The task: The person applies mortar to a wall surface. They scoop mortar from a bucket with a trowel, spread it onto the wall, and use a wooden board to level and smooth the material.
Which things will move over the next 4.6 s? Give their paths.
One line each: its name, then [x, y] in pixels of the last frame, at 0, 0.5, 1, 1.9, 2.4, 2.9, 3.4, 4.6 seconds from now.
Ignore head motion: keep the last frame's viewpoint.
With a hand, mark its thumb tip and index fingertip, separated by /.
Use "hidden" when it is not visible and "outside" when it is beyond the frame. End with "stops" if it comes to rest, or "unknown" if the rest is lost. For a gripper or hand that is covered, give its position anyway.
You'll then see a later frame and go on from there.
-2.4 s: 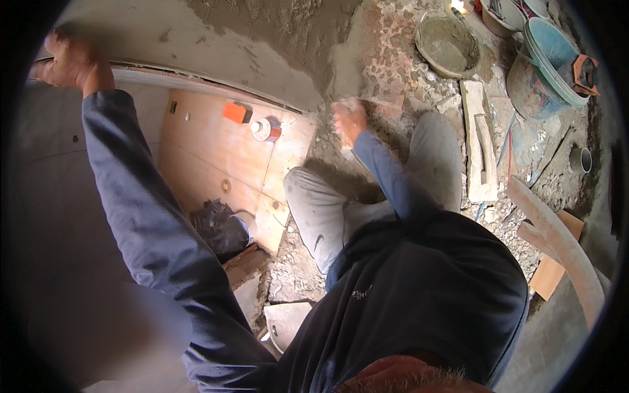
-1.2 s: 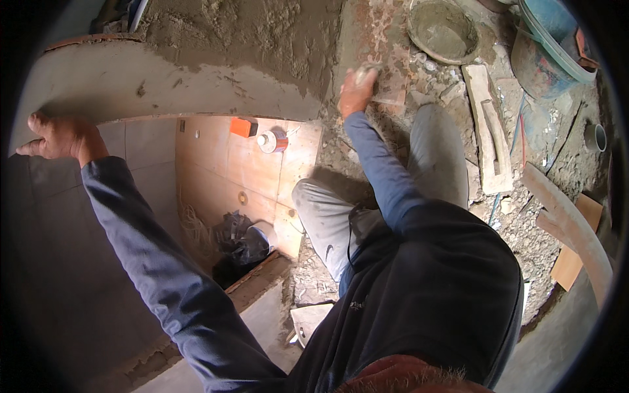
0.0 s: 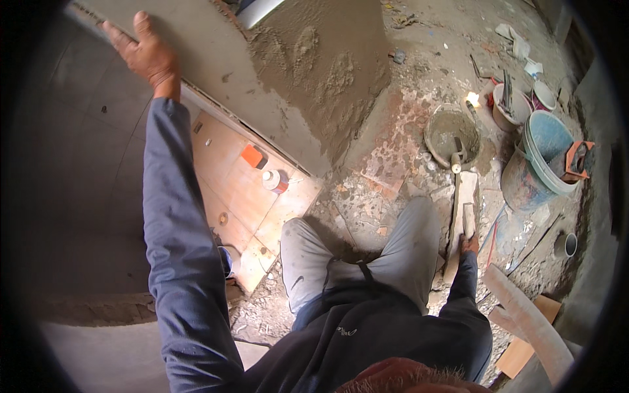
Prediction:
long wooden float board with handle: [464, 224] [479, 150] [270, 116] [270, 96] [280, 63] [283, 56] [279, 84] [338, 81]
left hand: [143, 14]/[107, 29] [142, 16]/[107, 30] [138, 21]/[108, 32] [139, 21]/[105, 37] [142, 20]/[108, 35] [137, 20]/[101, 41] [146, 13]/[111, 28] [136, 20]/[99, 38]
right hand: [464, 234]/[474, 230] [481, 179]/[480, 176] [290, 155]/[305, 138] [286, 136]/[303, 120] [287, 97]/[308, 83] [280, 72]/[300, 71] [285, 116]/[300, 107] [331, 89]/[345, 94]

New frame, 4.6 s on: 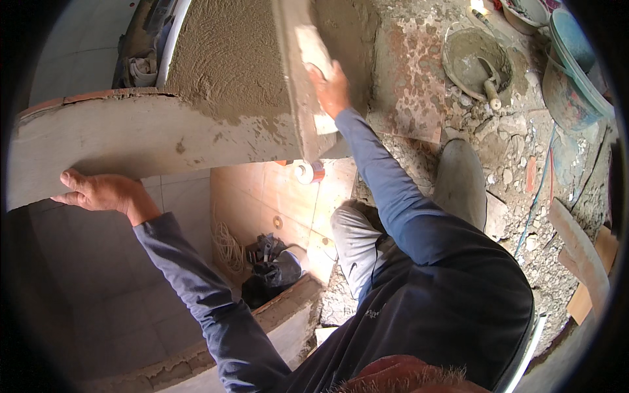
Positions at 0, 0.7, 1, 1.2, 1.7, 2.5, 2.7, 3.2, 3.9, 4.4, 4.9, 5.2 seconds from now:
long wooden float board with handle: [307, 61] outside [291, 35] [297, 94] [317, 51] [324, 91] [350, 117] [288, 100] [320, 123] [324, 145] [313, 75] [357, 120]
right hand: [309, 67]/[329, 62] outside [294, 28]/[322, 22] [298, 101]/[317, 94] [315, 47]/[329, 49] [325, 93]/[343, 89] [354, 106]/[358, 115] [299, 118]/[315, 111] [326, 129]/[333, 129] [330, 138]/[334, 143] [315, 74]/[333, 71] [363, 113]/[365, 120]

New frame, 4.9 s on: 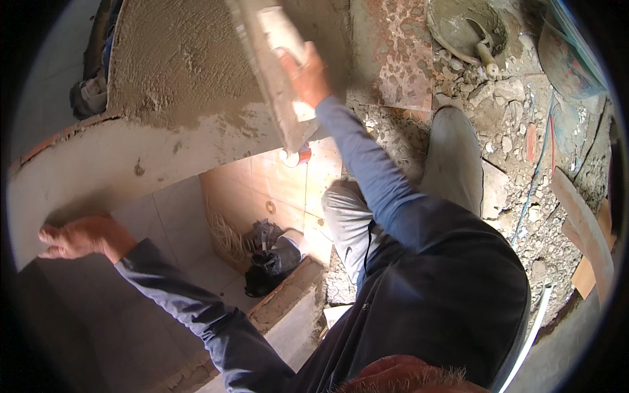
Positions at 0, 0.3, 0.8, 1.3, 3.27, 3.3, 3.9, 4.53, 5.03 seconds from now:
long wooden float board with handle: [278, 54] [337, 94] outside outside [333, 44] [335, 48] [321, 100] [336, 73] [325, 137]
left hand: [43, 229]/[39, 251] [43, 227]/[43, 251] [45, 243]/[45, 261] [46, 243]/[45, 243] [44, 241]/[44, 237] [44, 244]/[43, 241] [43, 229]/[38, 251] [50, 230]/[41, 256] [46, 231]/[42, 250]
right hand: [279, 53]/[301, 46] [342, 86]/[346, 93] outside outside [344, 34]/[352, 42] [342, 36]/[351, 44] [326, 100]/[328, 105] [340, 57]/[347, 66] [335, 125]/[337, 136]

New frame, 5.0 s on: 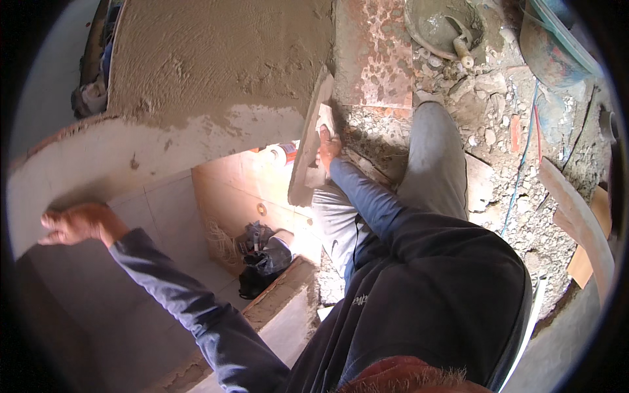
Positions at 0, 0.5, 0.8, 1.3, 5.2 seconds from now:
metal trowel with wooden handle: [459, 39] [459, 39] [459, 39] [459, 39] [366, 116]
long wooden float board with handle: [313, 138] [299, 118] [236, 109] [320, 117] [511, 145]
left hand: [47, 214]/[41, 234] [48, 201]/[40, 220] [47, 201]/[42, 221] [49, 214]/[48, 216] [54, 193]/[43, 202]
right hand: [323, 126]/[325, 137] [305, 110]/[312, 117] [242, 118]/[259, 108] [327, 102]/[330, 112] [364, 124]/[362, 121]

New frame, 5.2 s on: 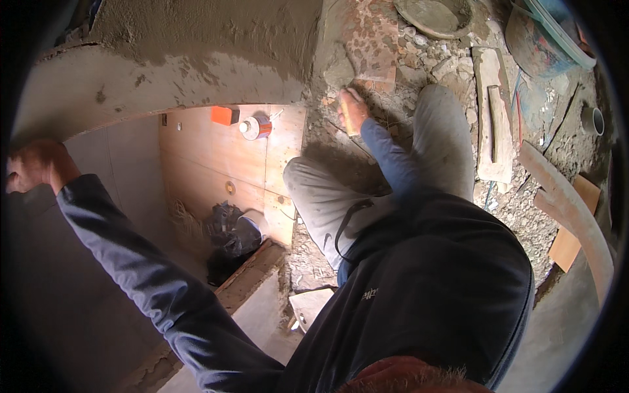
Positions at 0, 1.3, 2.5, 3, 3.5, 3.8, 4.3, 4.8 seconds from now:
metal trowel with wooden handle: [343, 86] [297, 66] [465, 15] [448, 20] [426, 20] [365, 51] [294, 34] [304, 56]
right hand: [341, 91]/[339, 90] [295, 67]/[292, 78] [459, 17]/[458, 14] [453, 31]/[456, 29] [427, 22]/[433, 33] [367, 59]/[363, 60] [281, 57]/[291, 48] [307, 55]/[304, 66]

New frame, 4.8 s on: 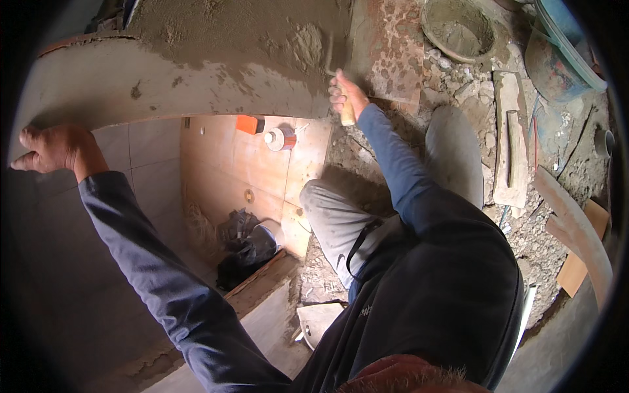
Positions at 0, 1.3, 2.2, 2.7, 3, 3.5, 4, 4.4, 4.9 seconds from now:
metal trowel with wooden handle: [333, 73] [303, 72] [343, 79] [361, 83] [313, 102] [291, 61] [312, 67] [181, 81] [311, 109]
right hand: [338, 72]/[334, 83] [298, 89]/[302, 80] [367, 69]/[368, 60] [360, 83]/[357, 90] [304, 106]/[306, 114] [289, 71]/[297, 75] [313, 67]/[309, 79] [176, 98]/[191, 93] [293, 116]/[303, 114]

